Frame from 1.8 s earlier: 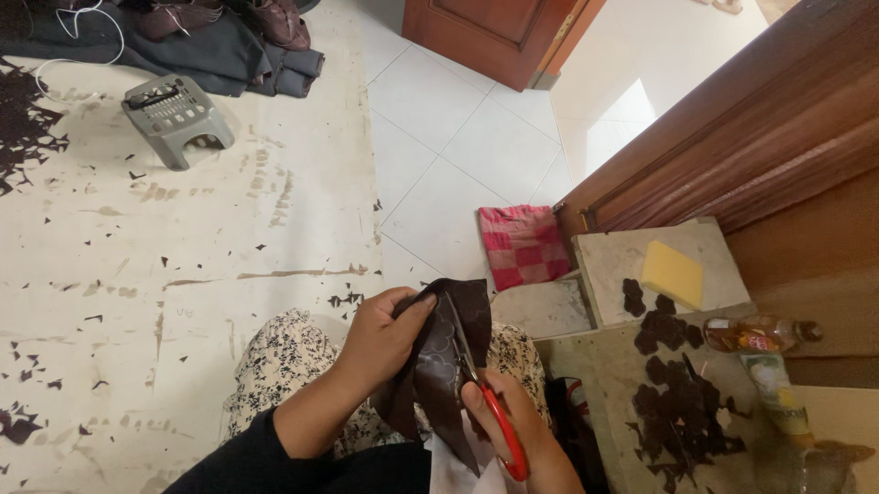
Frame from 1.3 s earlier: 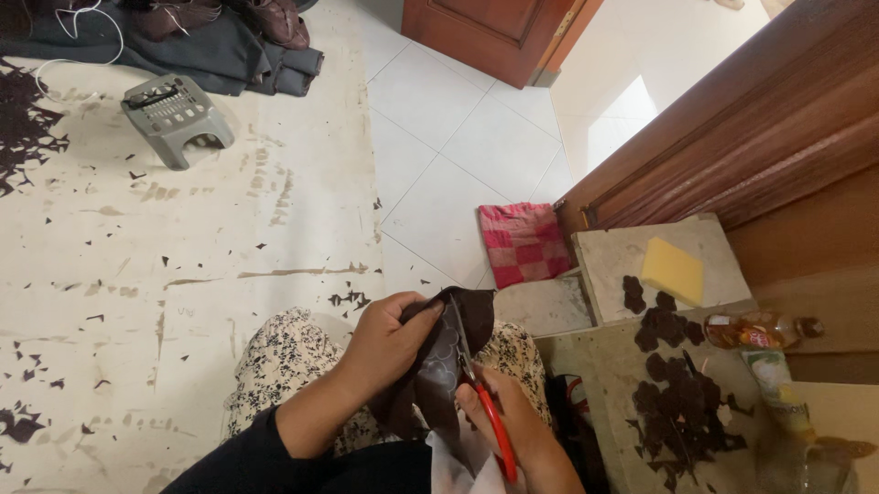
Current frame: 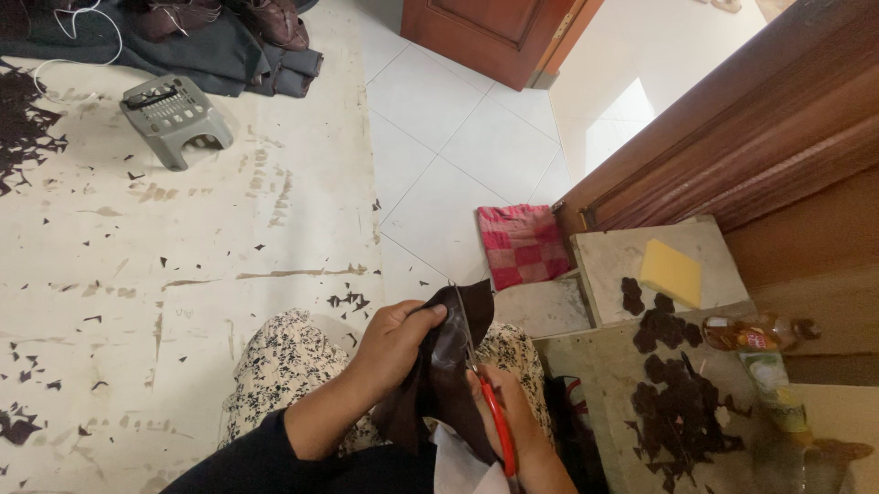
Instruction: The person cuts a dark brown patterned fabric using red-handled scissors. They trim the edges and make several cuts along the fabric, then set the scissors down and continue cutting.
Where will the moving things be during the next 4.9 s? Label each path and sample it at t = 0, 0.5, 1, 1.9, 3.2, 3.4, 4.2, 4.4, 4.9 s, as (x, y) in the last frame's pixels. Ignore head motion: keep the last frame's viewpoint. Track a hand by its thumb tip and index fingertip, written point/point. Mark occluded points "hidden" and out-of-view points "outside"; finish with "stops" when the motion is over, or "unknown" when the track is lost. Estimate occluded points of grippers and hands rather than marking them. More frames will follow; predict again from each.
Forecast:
red-handled scissors: (479, 373) (474, 378) (475, 377) (462, 377) (463, 376) (469, 373) (498, 377) (528, 380) (744, 454)
dark brown flower-patterned fabric sheet: (439, 370) (440, 368) (442, 369) (430, 365) (430, 370) (436, 377) (445, 384) (457, 383) (449, 371)
dark brown fabric strip: hidden hidden hidden hidden (468, 346) (475, 352) (591, 412) (613, 424) (661, 448)
left hand: (438, 310)/(451, 326) (437, 306)/(438, 320) (437, 309)/(437, 326) (425, 312)/(430, 319) (432, 322)/(436, 329) (438, 326)/(443, 333) (430, 345)/(432, 353) (434, 338)/(440, 344) (429, 314)/(439, 316)
right hand: (466, 372)/(467, 389) (462, 376)/(464, 397) (464, 371)/(470, 403) (461, 372)/(465, 411) (460, 379)/(455, 411) (471, 376)/(459, 404) (460, 389)/(477, 388) (487, 379)/(508, 382) (683, 439)/(697, 446)

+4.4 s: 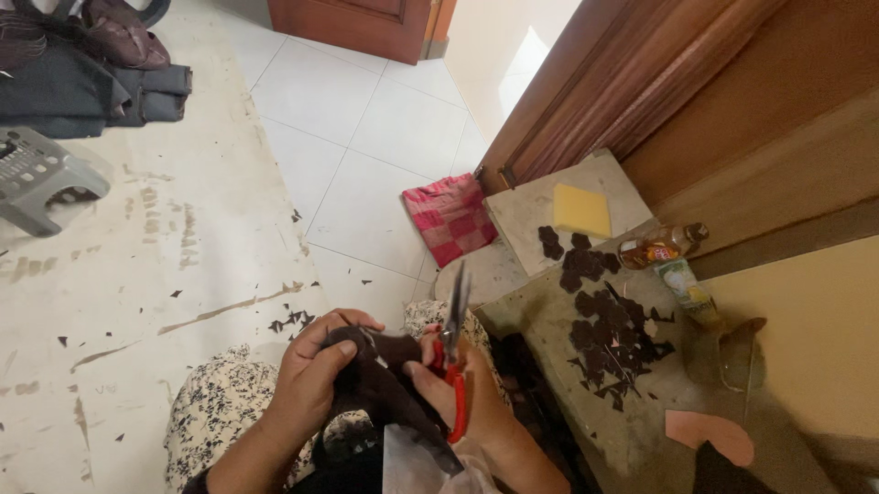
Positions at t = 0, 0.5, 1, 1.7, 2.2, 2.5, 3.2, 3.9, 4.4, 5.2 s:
red-handled scissors: (452, 357) (664, 360) (658, 361) (410, 333) (443, 214) (438, 252) (490, 215) (458, 261) (442, 285) (399, 307)
dark brown flower-patterned fabric sheet: (382, 381) (377, 371) (373, 369) (339, 392) (309, 277) (324, 278) (270, 196) (196, 104) (181, 164) (233, 196)
dark brown fabric strip: (543, 372) (594, 378) (624, 342) (613, 340) stops
left hand: (348, 344)/(355, 348) (341, 320)/(353, 319) (331, 311)/(345, 310) (287, 306)/(334, 316) (242, 298)/(266, 276) (237, 287)/(265, 274) (306, 255)/(332, 244) (293, 188)/(299, 138) (278, 223)/(286, 184) (314, 238)/(356, 228)
right hand: (412, 368)/(432, 364) (614, 363)/(626, 365) (632, 343)/(645, 349) (380, 340)/(398, 329) (397, 231)/(420, 231) (402, 257)/(424, 256) (436, 224)/(434, 205) (488, 393)/(438, 378) (410, 310)/(406, 300) (387, 320)/(373, 331)

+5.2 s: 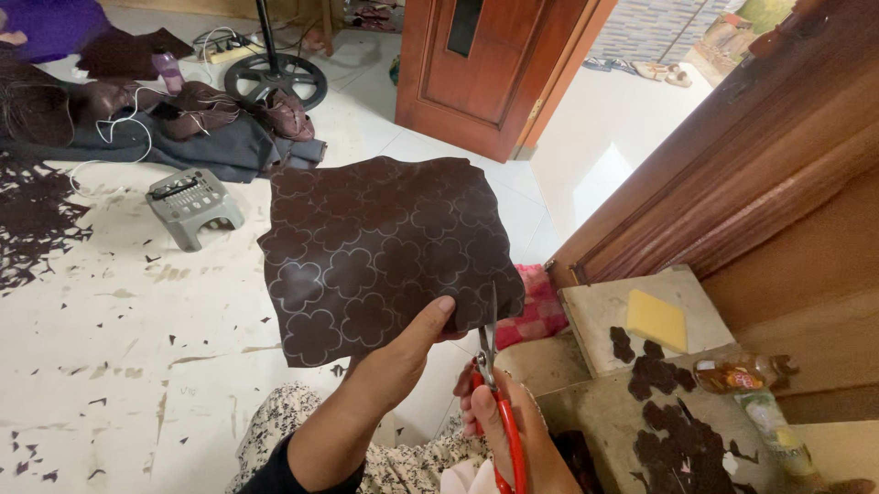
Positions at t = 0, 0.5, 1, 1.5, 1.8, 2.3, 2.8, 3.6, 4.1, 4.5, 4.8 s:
dark brown flower-patterned fabric sheet: (387, 255) (390, 255) (394, 254) (396, 257) (400, 258) (402, 260) (404, 260) (408, 276) (407, 276) (408, 281) (407, 284)
left hand: (440, 300)/(469, 298) (444, 296)/(472, 291) (450, 299)/(474, 293) (449, 301)/(472, 299) (449, 309)/(467, 317) (448, 312)/(462, 322) (453, 315)/(468, 322) (453, 325)/(471, 336) (452, 330)/(462, 334) (450, 334)/(457, 326) (446, 341)/(447, 337)
right hand: (481, 385)/(461, 394) (487, 376)/(471, 400) (496, 381)/(484, 404) (495, 380)/(491, 411) (489, 384)/(491, 411) (486, 385)/(481, 408) (485, 378)/(480, 409) (484, 369)/(477, 408) (481, 363)/(474, 405) (476, 370)/(479, 405) (477, 370)/(479, 406)

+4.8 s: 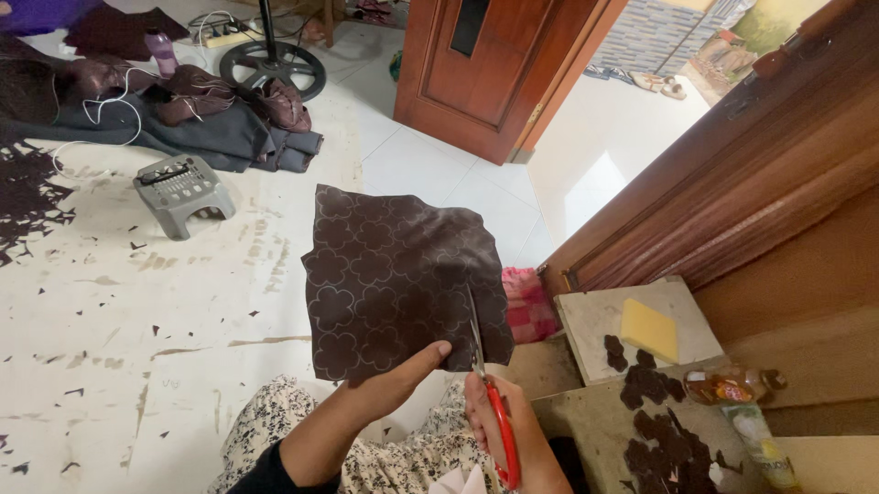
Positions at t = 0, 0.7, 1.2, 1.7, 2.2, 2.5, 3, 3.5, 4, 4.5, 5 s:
red-handled scissors: (482, 370) (485, 375) (485, 374) (479, 368) (477, 367) (479, 366) (480, 363) (485, 368) (507, 367) (506, 372) (482, 373)
dark brown flower-patterned fabric sheet: (405, 284) (416, 296) (414, 298) (409, 296) (406, 303) (406, 305) (406, 311) (406, 317) (436, 306) (438, 281) (431, 311)
left hand: (443, 344)/(443, 339) (450, 354)/(460, 362) (451, 355)/(456, 358) (449, 359)/(449, 344) (450, 361)/(449, 346) (450, 362)/(452, 345) (448, 371)/(448, 357) (444, 384)/(442, 359) (437, 393)/(441, 340) (377, 300)/(388, 280) (419, 293)/(419, 270)
right hand: (473, 374)/(473, 409) (479, 376)/(466, 408) (482, 367)/(471, 410) (483, 361)/(462, 405) (477, 359)/(463, 409) (480, 359)/(464, 405) (477, 364)/(472, 409) (481, 370)/(479, 406) (496, 370)/(489, 402) (488, 377)/(486, 407) (473, 378)/(461, 400)

